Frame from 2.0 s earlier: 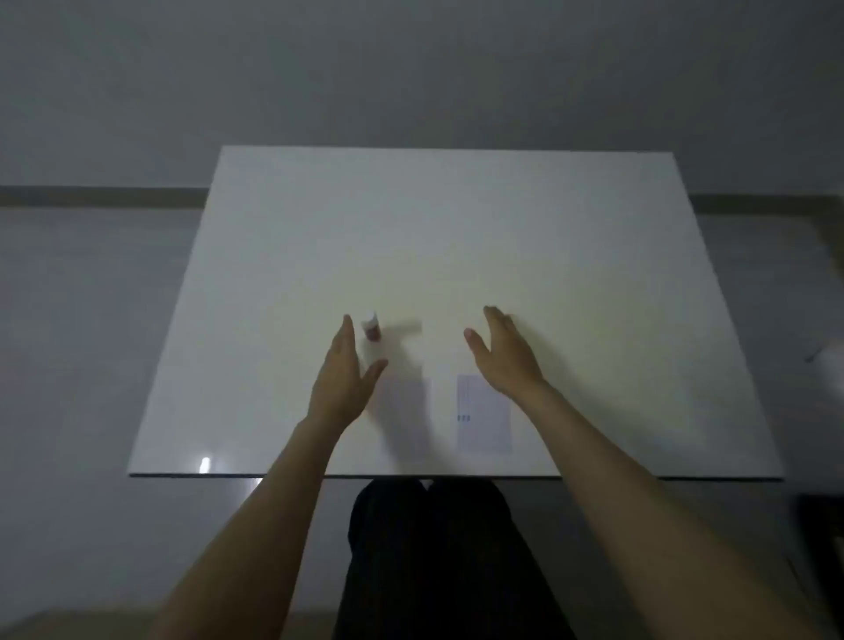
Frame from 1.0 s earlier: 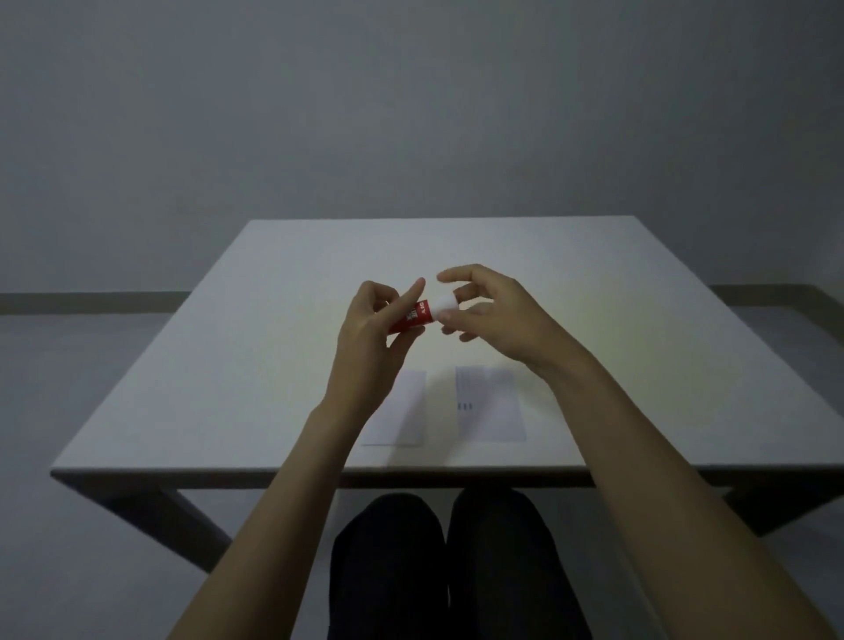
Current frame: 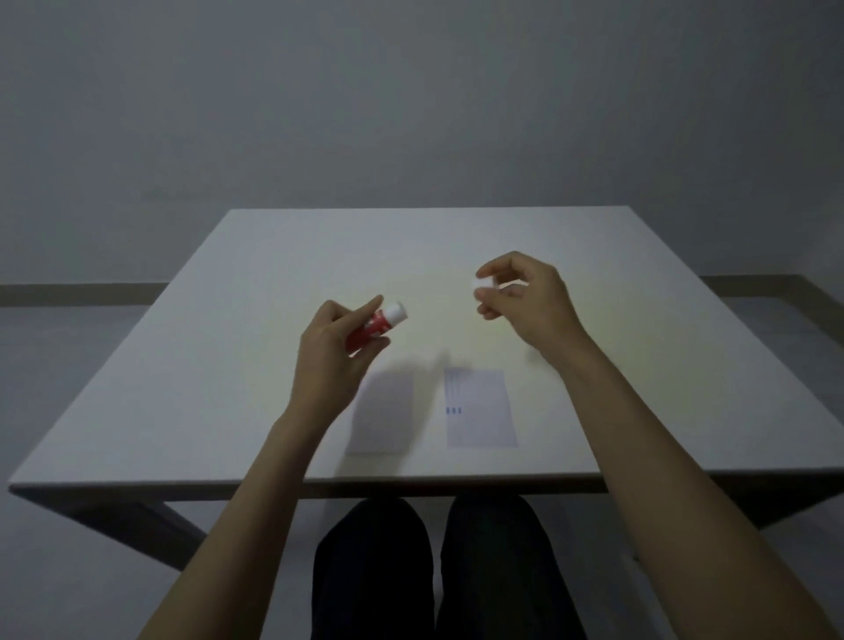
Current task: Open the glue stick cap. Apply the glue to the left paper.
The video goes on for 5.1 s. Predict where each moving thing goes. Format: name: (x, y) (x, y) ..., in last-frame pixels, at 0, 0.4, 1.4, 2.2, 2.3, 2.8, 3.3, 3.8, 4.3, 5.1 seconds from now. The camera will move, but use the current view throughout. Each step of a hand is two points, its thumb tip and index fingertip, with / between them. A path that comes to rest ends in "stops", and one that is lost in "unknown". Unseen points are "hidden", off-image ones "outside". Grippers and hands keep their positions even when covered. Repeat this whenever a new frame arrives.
red and white glue stick: (374, 326) (351, 323) (391, 329) (401, 322) (401, 328) (399, 327) (393, 330) (399, 369) (384, 402) (417, 383)
white glue stick cap: (484, 285) (533, 320) (531, 332) stops
left hand: (382, 337)/(374, 292) (365, 337)/(361, 317) (407, 320)/(401, 321) (413, 318)/(405, 304) (415, 326)/(409, 312) (412, 326)/(410, 314) (406, 334)/(408, 309) (362, 411)/(361, 354) (369, 430)/(376, 361) (370, 430)/(372, 360)
right hand: (480, 291)/(480, 279) (524, 327)/(532, 302) (422, 342)/(419, 337) (432, 338)/(417, 339) (436, 335)/(408, 357) (424, 341)/(405, 345) (419, 327)/(397, 338) (405, 357)/(387, 354) (370, 402)/(366, 392) (404, 380)/(406, 368)

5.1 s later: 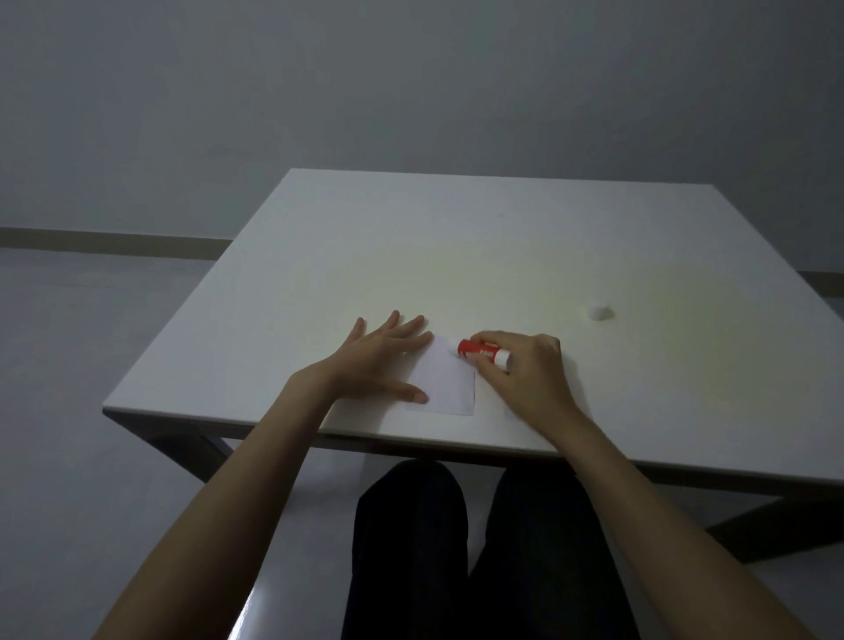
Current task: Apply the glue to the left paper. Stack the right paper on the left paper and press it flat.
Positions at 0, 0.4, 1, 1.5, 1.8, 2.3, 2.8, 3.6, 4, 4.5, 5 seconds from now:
red and white glue stick: (480, 352) (486, 354) (504, 389) (469, 370) (477, 345) (517, 314) (509, 328) (399, 274) (402, 280) stops
blank white paper: (443, 376) (443, 376) (443, 376) (443, 376) (443, 376) (443, 376) (443, 376) (447, 367) (440, 383) (478, 339) (519, 330)
left hand: (426, 394)/(430, 327) (427, 394)/(430, 325) (427, 395)/(430, 326) (426, 393)/(431, 327) (427, 394)/(429, 325) (428, 389)/(425, 318) (432, 348)/(427, 292) (401, 274)/(397, 265) (404, 283)/(404, 275) (385, 311)/(390, 309) (482, 339)/(464, 317)
right hand: (467, 348)/(469, 337) (476, 347)/(475, 337) (491, 389)/(488, 377) (457, 363)/(454, 353) (471, 334)/(468, 328) (527, 306)/(518, 318) (517, 318)/(507, 337) (429, 397)/(427, 374) (419, 452)/(432, 428) (510, 346)/(518, 357) (546, 346)/(543, 350)

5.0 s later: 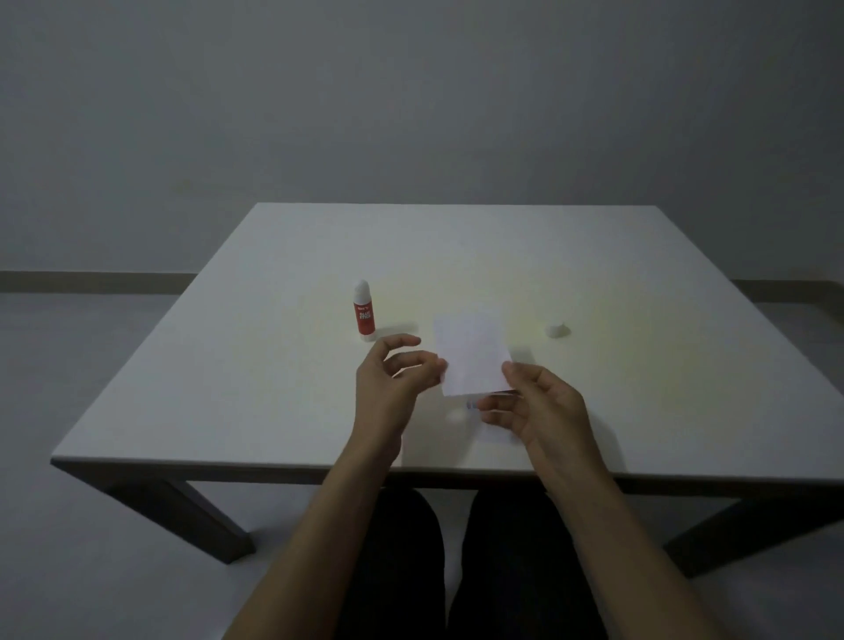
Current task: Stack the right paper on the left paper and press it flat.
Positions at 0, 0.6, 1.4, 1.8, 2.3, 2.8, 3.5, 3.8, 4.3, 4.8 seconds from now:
blank white paper: (472, 354) (496, 392) (497, 400) (494, 403) (447, 393) stops
left hand: (440, 363)/(421, 343) (469, 401)/(448, 353) (468, 406)/(460, 368) (468, 405)/(482, 370) (420, 396)/(433, 359) (429, 411)/(425, 353) (434, 413)/(428, 352) stops
right hand: (501, 367)/(498, 371) (518, 404)/(531, 415) (520, 415)/(536, 421) (521, 409)/(511, 364) (465, 402)/(465, 358) (493, 383)/(517, 333) (450, 416)/(450, 359) (463, 389)/(459, 343) (457, 397)/(451, 348) (444, 434)/(431, 378)

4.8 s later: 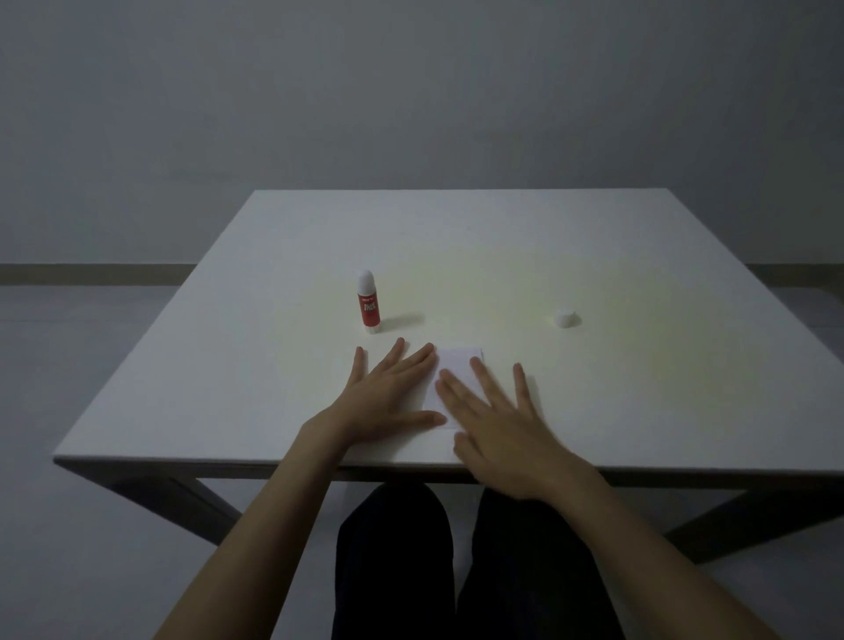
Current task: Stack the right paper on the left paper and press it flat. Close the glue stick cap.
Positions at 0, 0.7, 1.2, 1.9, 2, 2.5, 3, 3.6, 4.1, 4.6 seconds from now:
red and white glue stick: (369, 302) (369, 302) (369, 302) (369, 302) (369, 302) (453, 300) (468, 298) (454, 301) (444, 302) (392, 305)
white glue stick cap: (564, 319) (564, 319) (564, 319) (564, 319) (564, 319) (564, 319) (564, 319) (564, 319) (564, 319) (539, 322)
left hand: (444, 411)/(435, 345) (443, 412)/(435, 345) (442, 413)/(434, 346) (386, 319)/(324, 288) (390, 313)/(338, 285) (455, 301)/(462, 282) (475, 297)/(478, 277) (466, 297)/(466, 280) (464, 298)/(447, 283) (414, 315)/(397, 300)
right hand: (454, 429)/(439, 370) (482, 397)/(469, 349) (465, 394)/(470, 346) (578, 351)/(584, 324) (576, 351)/(581, 325) (501, 328)/(468, 332) (457, 342)/(490, 325) (451, 334)/(476, 322) (432, 348)/(458, 334) (548, 318)/(551, 283)

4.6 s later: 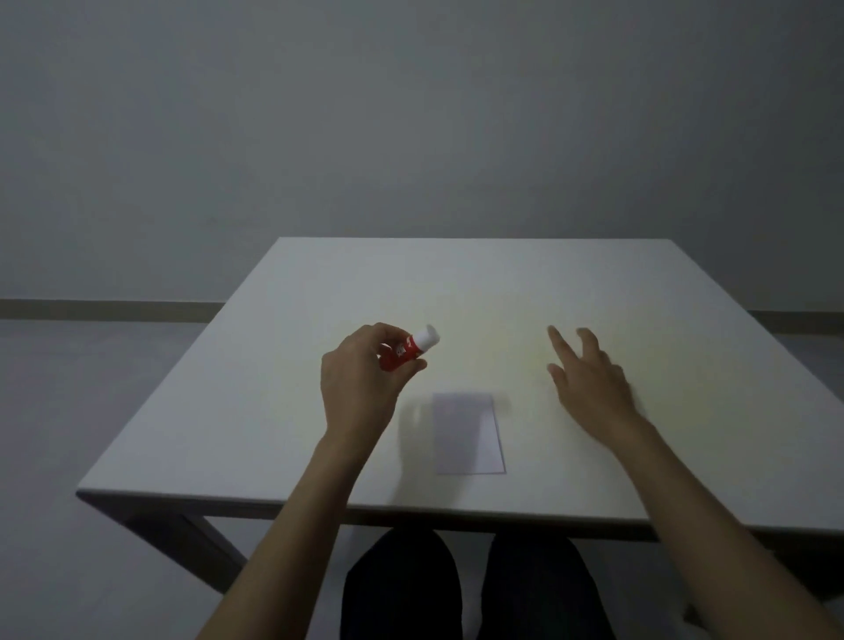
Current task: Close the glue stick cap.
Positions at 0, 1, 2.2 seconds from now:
red and white glue stick: (405, 350) (441, 383) (393, 342)
white glue stick cap: (544, 368) (474, 375) (391, 327)
left hand: (426, 360)/(409, 345) (466, 390)/(444, 373) (413, 348)/(385, 346)
right hand: (555, 364)/(558, 330) (466, 365)/(469, 369) (522, 386)/(523, 412)

